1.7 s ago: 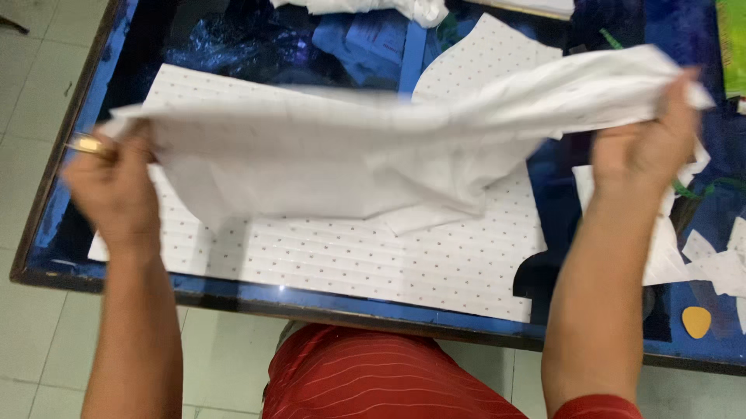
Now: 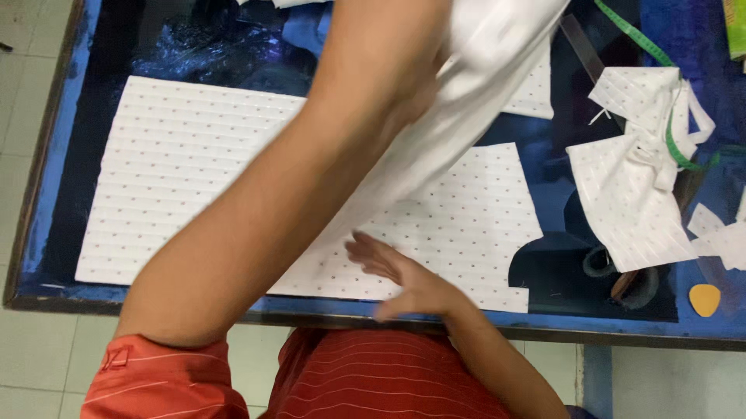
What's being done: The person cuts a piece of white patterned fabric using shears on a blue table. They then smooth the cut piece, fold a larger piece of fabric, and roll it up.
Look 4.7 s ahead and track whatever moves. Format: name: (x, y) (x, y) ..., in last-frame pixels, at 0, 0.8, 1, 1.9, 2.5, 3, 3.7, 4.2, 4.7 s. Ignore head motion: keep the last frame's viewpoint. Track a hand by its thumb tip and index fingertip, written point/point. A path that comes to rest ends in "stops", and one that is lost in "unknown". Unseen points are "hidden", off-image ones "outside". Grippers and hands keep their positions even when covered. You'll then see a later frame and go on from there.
large white patterned fabric panel: hidden (361, 152) (341, 172) (330, 196) (338, 213) (363, 225) (291, 154) (315, 210) (320, 209)
right hand: (376, 334)/(357, 237) (653, 189)/(648, 168) (611, 134)/(542, 114) (603, 225)/(547, 228) (606, 245)/(581, 218) (649, 217)/(645, 200) (594, 245)/(604, 235) (524, 296)/(526, 300) (499, 214)/(508, 224)

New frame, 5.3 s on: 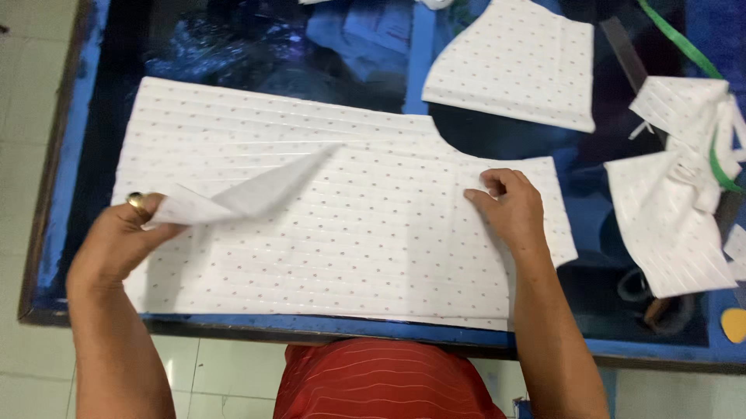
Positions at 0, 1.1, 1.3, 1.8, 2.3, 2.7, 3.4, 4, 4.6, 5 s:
large white patterned fabric panel: (326, 233) (300, 226) (307, 226) (315, 227) (329, 225) (340, 225) (339, 221) (350, 231) (350, 227) (356, 233)
left hand: (185, 234)/(185, 217) (150, 186)/(140, 188) (159, 182)/(134, 190) (164, 186)/(128, 188) (162, 182)/(140, 195) (154, 250)/(138, 253) (133, 311)/(107, 291) (137, 315)/(107, 302) (139, 326)/(111, 317) (96, 305)/(80, 307)
right hand: (471, 199)/(484, 187) (429, 153)/(437, 147) (433, 165)/(455, 129) (457, 177)/(476, 143) (488, 172)/(504, 149) (531, 235)/(558, 198) (535, 293)/(566, 308) (552, 284)/(570, 267) (574, 289)/(584, 256) (602, 282)/(626, 248)

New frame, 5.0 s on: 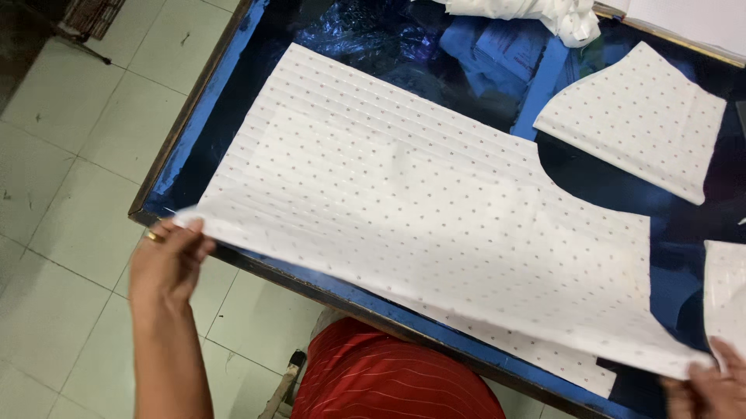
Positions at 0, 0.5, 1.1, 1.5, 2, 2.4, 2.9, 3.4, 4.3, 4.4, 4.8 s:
large white patterned fabric panel: (443, 239) (461, 89) (418, 198) (412, 210) (426, 210) stops
small white fabric yoke piece: (729, 297) (729, 297) (729, 297) (729, 297) (729, 297) (729, 297) (729, 297) (729, 297) outside (710, 418) outside
left hand: (201, 229)/(189, 227) outside (227, 190)/(215, 194) (215, 209)/(207, 213) (405, 233)/(396, 192) (342, 159)/(332, 117) (455, 235)/(452, 185) (477, 241)/(468, 190) (538, 334)/(553, 248) (536, 341)/(554, 253) (575, 405)/(623, 345)

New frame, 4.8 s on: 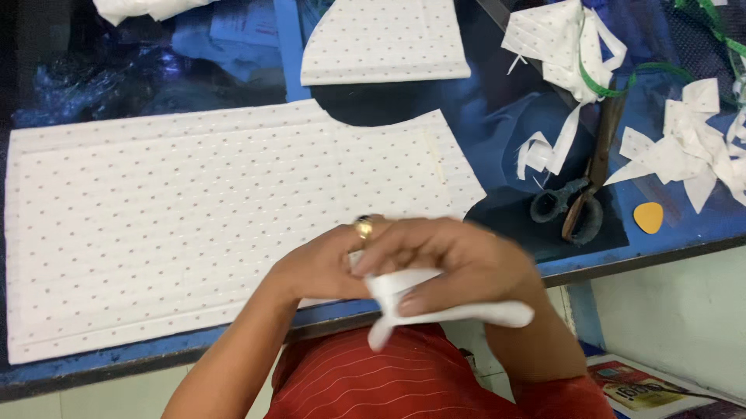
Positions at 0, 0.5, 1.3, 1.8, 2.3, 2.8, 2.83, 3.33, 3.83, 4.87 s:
small white fabric yoke piece: (420, 297) (426, 216) (296, 186) (290, 212) (301, 232) (192, 221) stops
folded white fabric sleeve piece: (388, 41) (388, 41) (388, 41) (388, 41) (382, 29) (370, 155) (376, 162) (315, 146) (305, 197) (305, 197)
loose white fabric sleeve piece: (557, 47) (557, 47) (557, 47) (557, 47) (557, 47) (557, 47) (557, 47) (557, 47) (557, 47) (536, 125)
left hand: (393, 302)/(407, 229) (238, 243)/(237, 239) (150, 226)/(148, 226) (154, 239)/(113, 222) (149, 223)/(122, 200) (352, 175)/(319, 110) (362, 176)/(341, 113) (188, 168)/(197, 156) (258, 279)/(253, 240) (313, 224)/(309, 200)
right hand: (415, 306)/(368, 268) (535, 183)/(534, 134) (418, 204)/(408, 201) (442, 217)/(420, 215) (427, 85)/(425, 59) (399, 122)/(380, 114) (409, 136)/(389, 127) (406, 133)/(402, 129) (457, 127)/(454, 113) unknown

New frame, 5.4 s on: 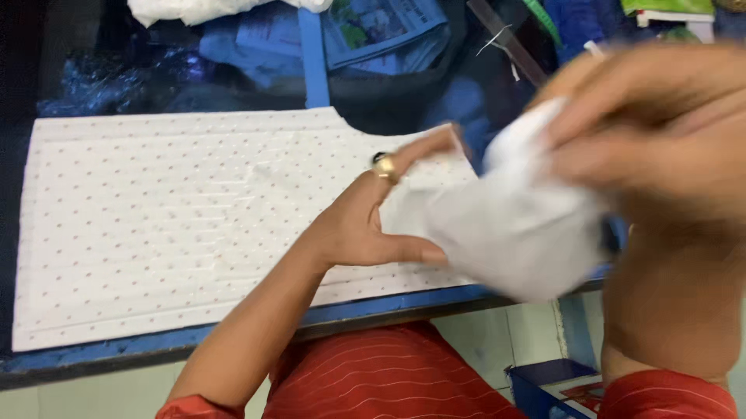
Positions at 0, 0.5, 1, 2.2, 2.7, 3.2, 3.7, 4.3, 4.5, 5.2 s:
loose white fabric sleeve piece: (519, 215) (504, 267) (436, 193) (487, 175) (275, 192) (296, 226) (304, 224) (312, 226) (299, 220) (273, 159)
left hand: (442, 263)/(446, 140) (401, 267)/(408, 255) (381, 205)/(371, 176) (344, 217)/(326, 223) (157, 255)/(171, 233) (239, 316)/(250, 295) (142, 228)/(140, 218) (171, 173)/(163, 170) (143, 165)/(127, 162) (124, 168)/(132, 164)
right hand: (554, 162)/(560, 133) (661, 182)/(668, 171) (451, 145)/(456, 94) unknown

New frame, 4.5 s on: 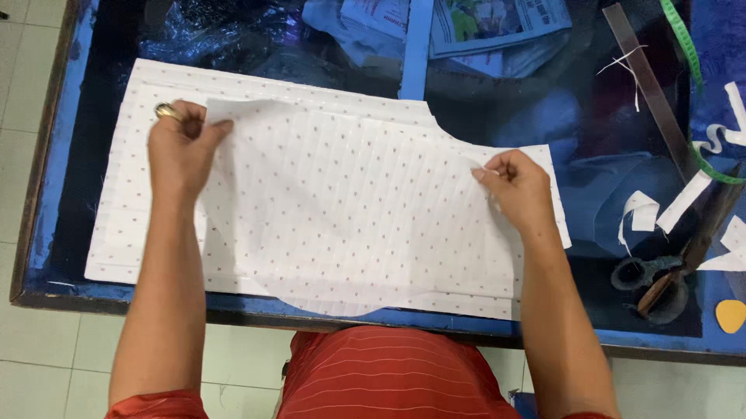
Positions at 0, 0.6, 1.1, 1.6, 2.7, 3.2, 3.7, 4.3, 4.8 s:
loose white fabric sleeve piece: (356, 209) (345, 143) (345, 221) (373, 210) stops
rolled white fabric bundle: hidden hidden hidden outside outside hidden hidden (353, 189) (353, 189)
bunch of white fabric scraps: (730, 250) (730, 250) (730, 250) (730, 250) (730, 250) outside outside (440, 303) (256, 227)
long thin white fabric strip: hidden hidden hidden hidden hidden hidden hidden (523, 170) (485, 176)
left hand: (229, 132)/(216, 126) (213, 132)/(221, 129) (253, 213)/(264, 181) (291, 190)/(265, 153) outside unknown
right hand: (477, 181)/(486, 174) (484, 168)/(480, 170) (462, 233)/(450, 209) (421, 225)/(447, 190) (438, 225)/(468, 185) outside outside (356, 300)/(357, 276) (499, 194)/(503, 193)

